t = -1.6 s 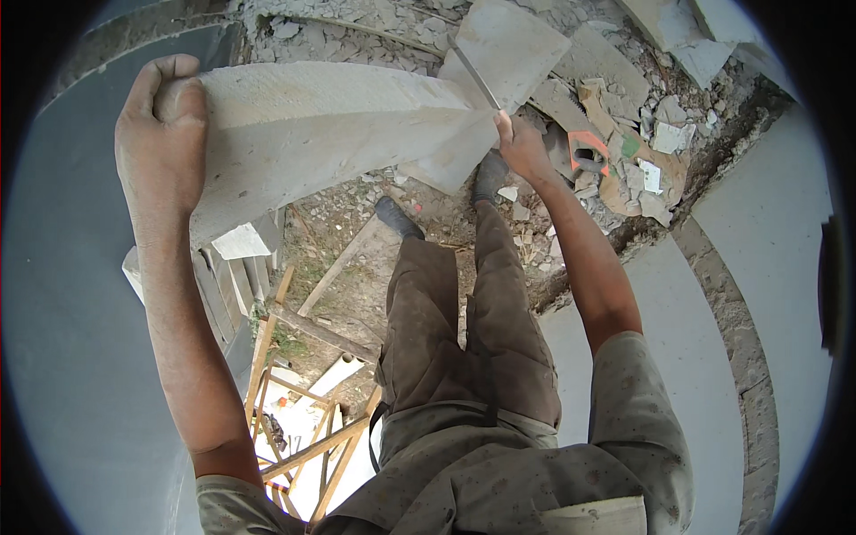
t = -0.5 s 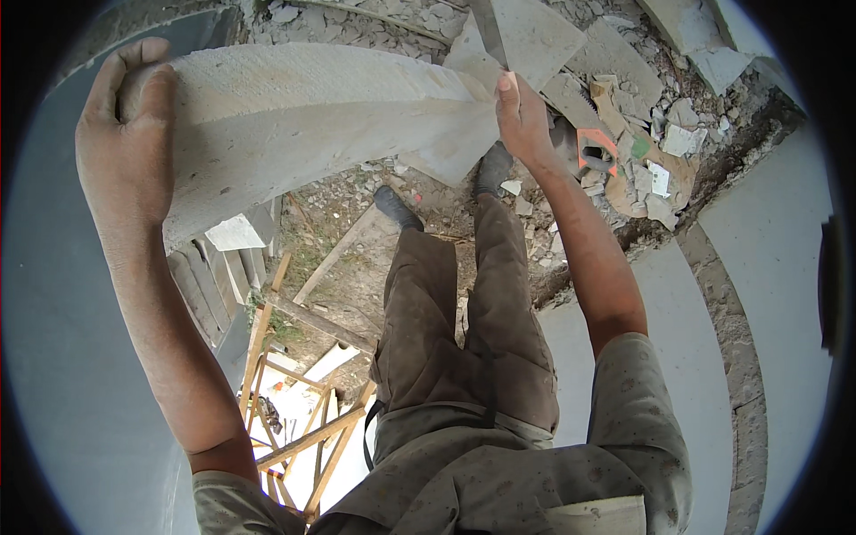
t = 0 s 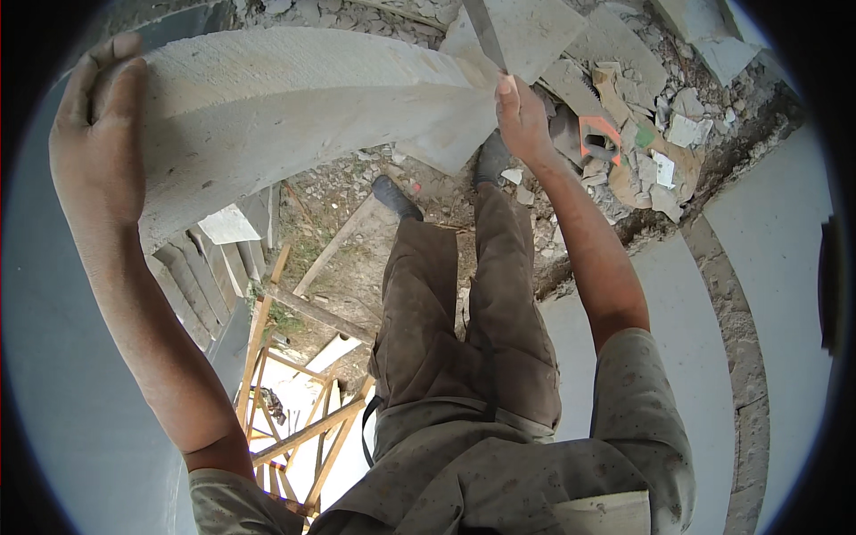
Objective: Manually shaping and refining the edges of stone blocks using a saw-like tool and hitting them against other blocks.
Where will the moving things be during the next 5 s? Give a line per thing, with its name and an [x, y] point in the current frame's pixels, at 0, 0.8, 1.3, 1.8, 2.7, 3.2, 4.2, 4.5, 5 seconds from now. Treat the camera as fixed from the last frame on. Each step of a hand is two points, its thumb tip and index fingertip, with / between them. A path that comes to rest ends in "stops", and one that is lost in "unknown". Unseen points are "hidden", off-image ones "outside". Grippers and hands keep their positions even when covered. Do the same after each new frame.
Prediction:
white rectangular stone block: [288, 107] [295, 104] [297, 103] [291, 106] [305, 107] [299, 111] [306, 111] [311, 112] [311, 116]
long metal blade with pale handle: [490, 43] [467, 62] [466, 59] [489, 45] [475, 66] [483, 70] [479, 66] [487, 72] [475, 73]
left hand: [131, 71]/[131, 42] [130, 70]/[127, 37] [132, 63]/[125, 34] [131, 68]/[123, 38] [118, 85]/[111, 55] [118, 92]/[108, 62] [114, 95]/[110, 64] [110, 102]/[105, 74] [112, 108]/[107, 78]
right hand: [494, 90]/[494, 104] [490, 83]/[497, 77] [491, 85]/[499, 83] [495, 91]/[502, 91] [496, 89]/[496, 93] [495, 86]/[500, 86] [504, 80]/[509, 78] [499, 91]/[505, 95] [496, 85]/[501, 91]

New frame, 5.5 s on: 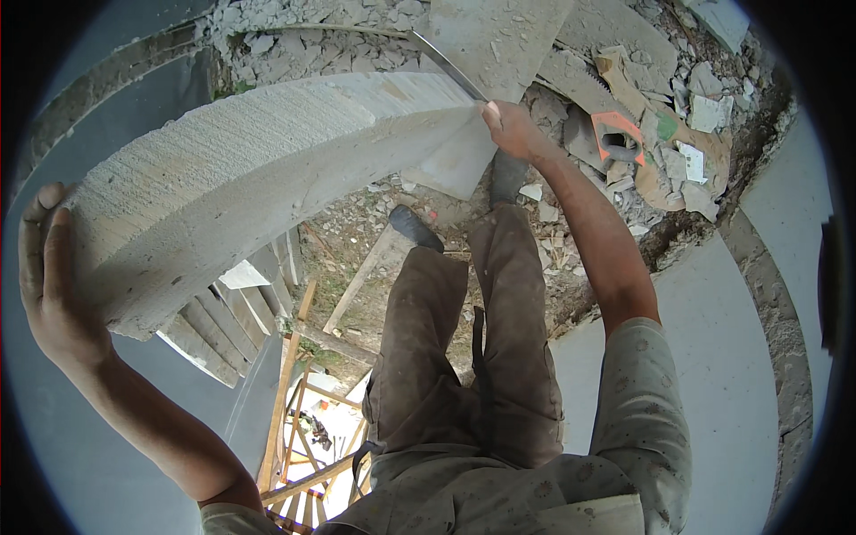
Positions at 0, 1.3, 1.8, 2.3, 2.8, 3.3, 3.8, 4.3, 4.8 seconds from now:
white rectangular stone block: [251, 171] [262, 165] [263, 163] [260, 171] [269, 276] [338, 259] [383, 316] [348, 409] [327, 309]
long metal blade with pale handle: [457, 75] [464, 73] [467, 70] [485, 92] [508, 120] [434, 323] [446, 375] [537, 319] [238, 357]
left hand: [57, 218]/[58, 184] [53, 227]/[60, 193] [56, 225]/[63, 195] [66, 231]/[70, 204] [136, 288]/[126, 257] [214, 256]/[230, 248] [271, 333]/[309, 319] [334, 415]/[252, 402] [316, 387]/[205, 344]
right hand: [479, 96]/[485, 101] [496, 94]/[502, 94] [489, 102]/[496, 100] [494, 118]/[499, 115] [521, 179]/[529, 177] [400, 340]/[411, 325] [413, 366]/[422, 336] [465, 405]/[487, 365] [417, 461]/[443, 403]

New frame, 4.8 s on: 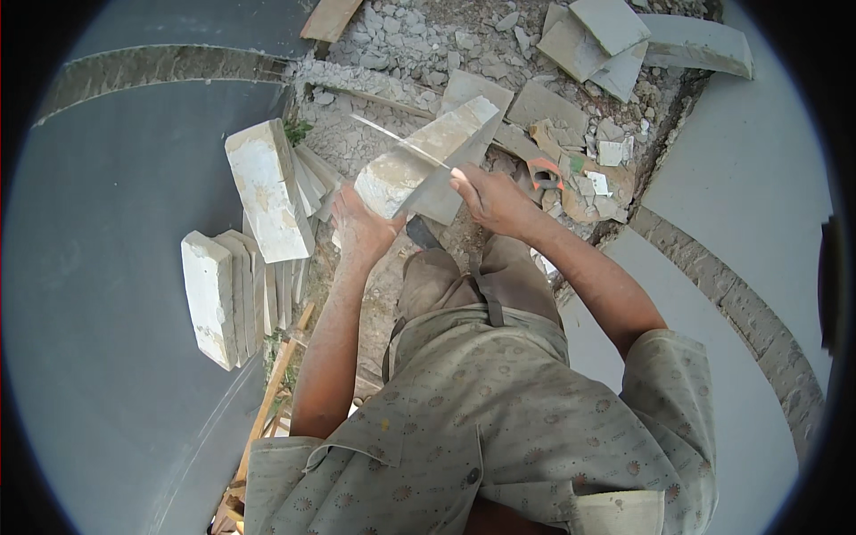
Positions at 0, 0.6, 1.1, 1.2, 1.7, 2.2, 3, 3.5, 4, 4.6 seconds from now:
white rectangular stone block: [428, 160] [415, 157] [410, 152] [406, 158] [403, 158] stops
long metal blade with pale handle: [415, 148] [399, 89] [420, 115] [399, 99] [404, 120] [408, 135] [410, 151] [414, 124] [411, 96] [403, 128]
left hand: [401, 212]/[356, 180] [396, 204]/[347, 181] [392, 203]/[337, 181] [390, 203]/[335, 181] [386, 205]/[336, 189] [383, 205]/[331, 186] [382, 210]/[335, 190] [373, 216]/[332, 196] [375, 208]/[330, 191] [372, 205]/[328, 190]
right hand: [459, 184]/[463, 180] [447, 144]/[449, 134] [449, 147]/[456, 139] [447, 150]/[453, 141] [446, 161]/[453, 154] [437, 166]/[444, 158] [449, 168]/[456, 164] [453, 156]/[456, 148] [451, 148]/[457, 142] [443, 155]/[451, 151]

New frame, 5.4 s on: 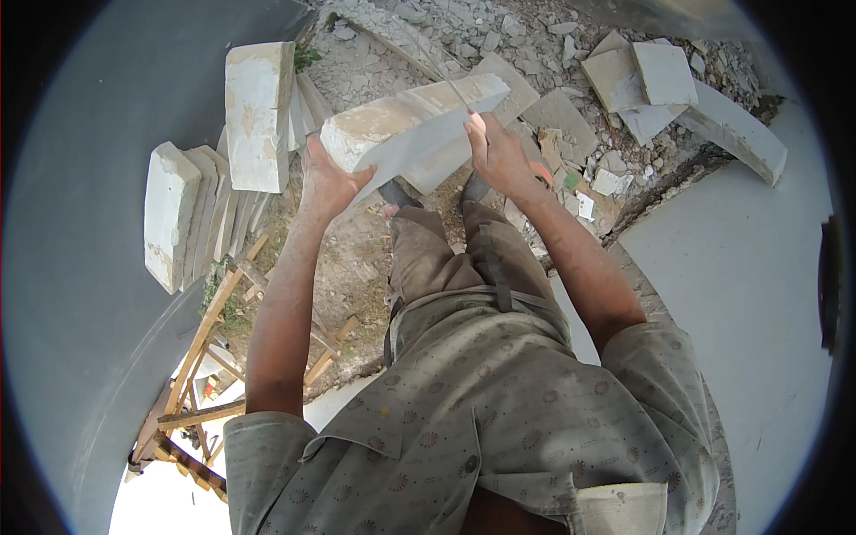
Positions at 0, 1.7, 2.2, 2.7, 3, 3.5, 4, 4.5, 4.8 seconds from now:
white rectangular stone block: [409, 128] [414, 122] [413, 116] [409, 125] [411, 124] [414, 121] [425, 123] [433, 125] [437, 142]
long metal blade with pale handle: [449, 83] [472, 97] [476, 98] [488, 64] [484, 86] [505, 57] [489, 103] [498, 108] [511, 105]
left hand: [367, 167]/[326, 139] [370, 164]/[325, 131] [370, 158]/[328, 126] [365, 167]/[326, 128] [367, 165]/[324, 128] [373, 162]/[330, 128] [384, 166]/[339, 132] [395, 169]/[351, 135] [397, 196]/[360, 159]
right hand: [470, 131]/[478, 132] [491, 122]/[498, 126] [489, 127]/[500, 129] [503, 108]/[506, 104] [503, 108]/[508, 110] [510, 109]/[511, 113] [493, 135]/[496, 136] [497, 141]/[504, 145] [515, 122]/[515, 135]

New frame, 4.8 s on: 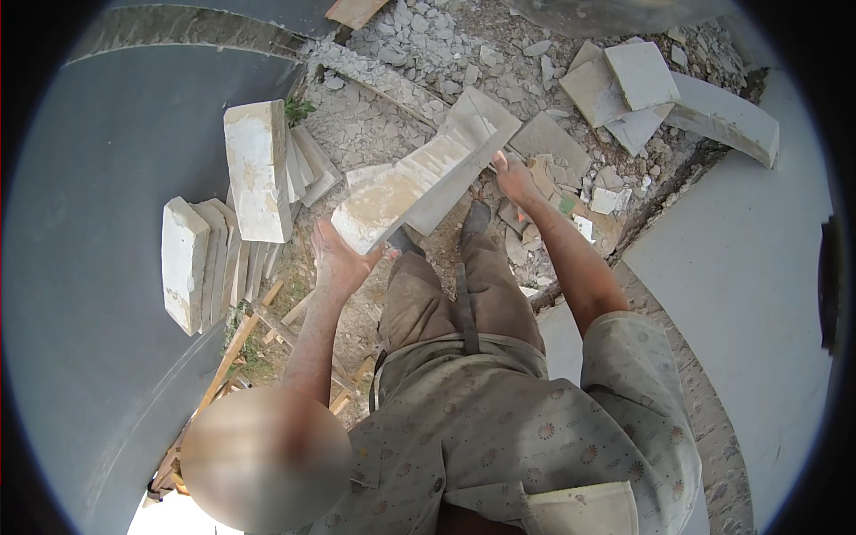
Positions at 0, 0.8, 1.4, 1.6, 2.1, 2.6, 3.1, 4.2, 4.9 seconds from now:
white rectangular stone block: [408, 190] [415, 184] [391, 212] [371, 228] [266, 312] [184, 301] [183, 262] [171, 258] [171, 258]
long metal blade with pale handle: [483, 140] [493, 135] [533, 180] [530, 184] [382, 263] [187, 183] [162, 182] [163, 200] [165, 213]
left hand: [376, 245]/[338, 214] [383, 244]/[346, 211] [400, 233]/[359, 197] [384, 246]/[344, 210] [192, 390]/[171, 357] [156, 360]/[161, 348] [164, 311]/[168, 311] [165, 237]/[155, 245] [167, 238]/[155, 247]
right hand: [488, 157]/[493, 169] [494, 142]/[500, 153] [521, 197]/[522, 200] [513, 195]/[510, 199] [374, 254]/[368, 238] [193, 203]/[200, 192] [168, 203]/[179, 192] [187, 242]/[193, 235] [178, 232]/[187, 225]

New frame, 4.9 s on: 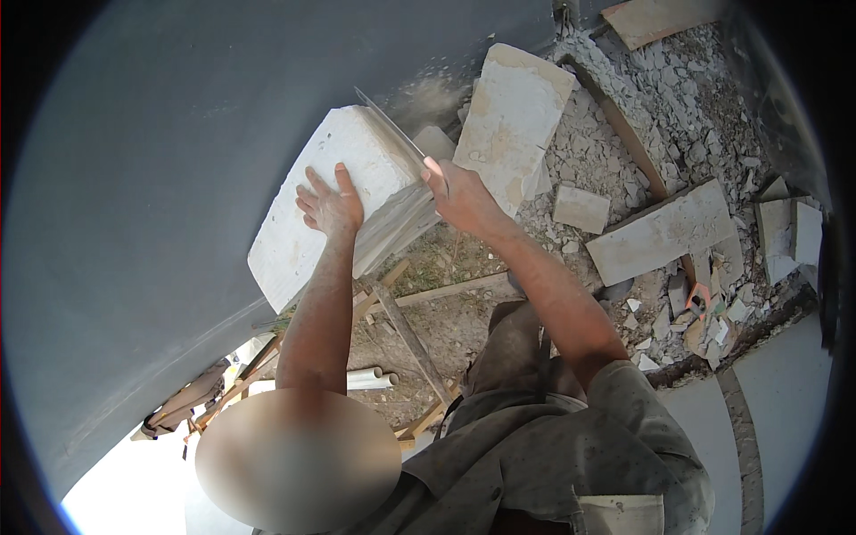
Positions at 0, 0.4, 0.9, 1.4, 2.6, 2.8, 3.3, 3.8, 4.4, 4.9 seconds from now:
long metal blade with pale handle: [399, 131] [414, 89] [417, 80] [404, 95] [414, 129] [432, 127] [604, 232] [661, 417] [745, 234] [724, 185]
right hand: [424, 177]/[429, 171] [428, 159]/[430, 160] [421, 142]/[420, 152] [418, 156]/[417, 169] [438, 193]/[441, 194] [443, 185]/[446, 185] [602, 260]/[604, 258] [646, 429]/[639, 429] [725, 260]/[729, 267] [716, 203]/[718, 202]

